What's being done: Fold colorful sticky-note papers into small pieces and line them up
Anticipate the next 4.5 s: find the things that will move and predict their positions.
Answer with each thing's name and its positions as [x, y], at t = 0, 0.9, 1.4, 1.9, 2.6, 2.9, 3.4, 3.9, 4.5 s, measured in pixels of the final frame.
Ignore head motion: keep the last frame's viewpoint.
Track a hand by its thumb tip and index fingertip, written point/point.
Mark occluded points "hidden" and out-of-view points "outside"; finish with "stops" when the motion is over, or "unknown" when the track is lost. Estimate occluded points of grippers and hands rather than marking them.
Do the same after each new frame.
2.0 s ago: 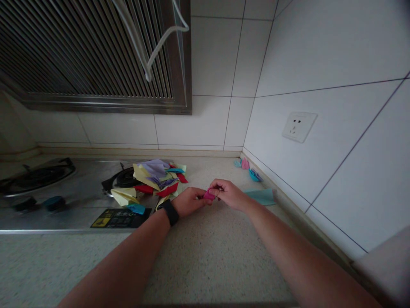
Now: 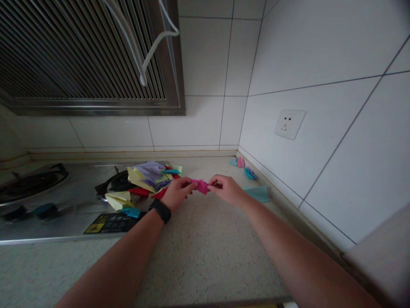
magenta folded paper: [202, 187] [228, 157] [231, 160] [234, 162] stops
left hand: [198, 184]/[197, 187] [223, 159]/[224, 161] [228, 160]/[228, 164] [231, 163]/[231, 165] [232, 165]/[233, 164] [234, 168]/[236, 166] [234, 169]/[236, 166] [233, 168]/[236, 166] [232, 167]/[234, 163]
right hand: [209, 188]/[209, 187] [237, 167]/[232, 171] [232, 171]/[227, 174] [231, 173]/[228, 175] [227, 173]/[224, 176] [226, 174]/[223, 176] [222, 177]/[219, 178] stops

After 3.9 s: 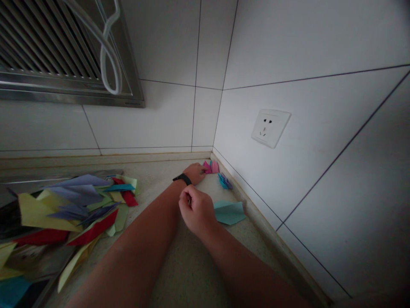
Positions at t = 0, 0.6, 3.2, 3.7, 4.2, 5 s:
right hand: [185, 197]/[183, 200] [185, 198]/[182, 201] [224, 224]/[218, 223] [223, 224]/[218, 224] [209, 230]/[206, 237] [204, 227]/[203, 234]

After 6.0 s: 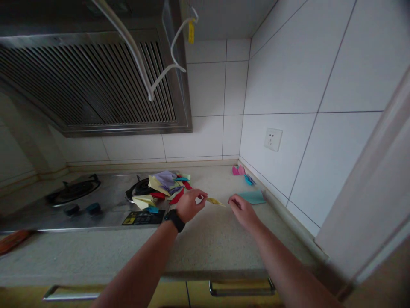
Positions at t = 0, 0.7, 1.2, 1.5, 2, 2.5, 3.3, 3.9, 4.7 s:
pale yellow folded paper: [214, 201] [208, 200] [207, 201] [206, 206] [206, 207] [207, 207] [208, 206] [209, 206] [206, 200]
left hand: [204, 200]/[206, 199] [205, 198]/[204, 198] [205, 202]/[205, 200] [205, 206]/[205, 205] [205, 207]/[206, 207] [205, 206]/[206, 207] [203, 207]/[200, 208] [203, 207]/[200, 208] [205, 204]/[206, 202]
right hand: [231, 202]/[229, 204] [212, 202]/[210, 200] [212, 202]/[210, 201] [210, 207]/[209, 206] [210, 208]/[208, 207] [210, 206]/[208, 207] [215, 207]/[214, 207] [217, 206]/[217, 208] [216, 203]/[216, 203]

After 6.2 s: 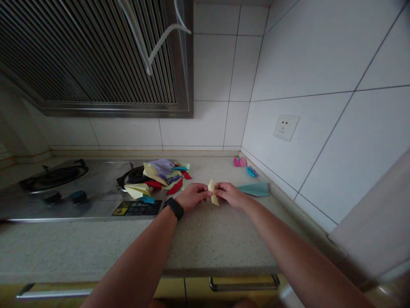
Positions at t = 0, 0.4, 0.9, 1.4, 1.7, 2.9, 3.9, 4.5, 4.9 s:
right hand: [212, 191]/[212, 194] [213, 191]/[213, 194] [214, 189]/[216, 192] [214, 189]/[215, 191] [214, 190]/[215, 191] [214, 191]/[214, 193] [217, 195]/[214, 195] [215, 199]/[213, 199] [215, 198]/[213, 199]

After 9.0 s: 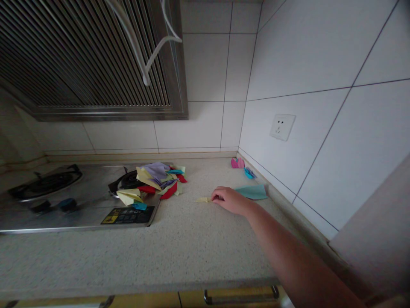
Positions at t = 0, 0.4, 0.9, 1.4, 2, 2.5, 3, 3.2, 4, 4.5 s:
pale yellow folded paper: [204, 199] [206, 193] [209, 193] [208, 195] [208, 194] [208, 192] [206, 193] [206, 192] [208, 181] [236, 170]
right hand: [215, 201]/[212, 202] [217, 195]/[214, 196] [217, 195]/[215, 196] [213, 197]/[212, 197] [213, 195]/[213, 197] [215, 193]/[212, 194] [214, 196]/[208, 197] [215, 196]/[210, 196] [220, 191]/[212, 190] [245, 181]/[240, 176]

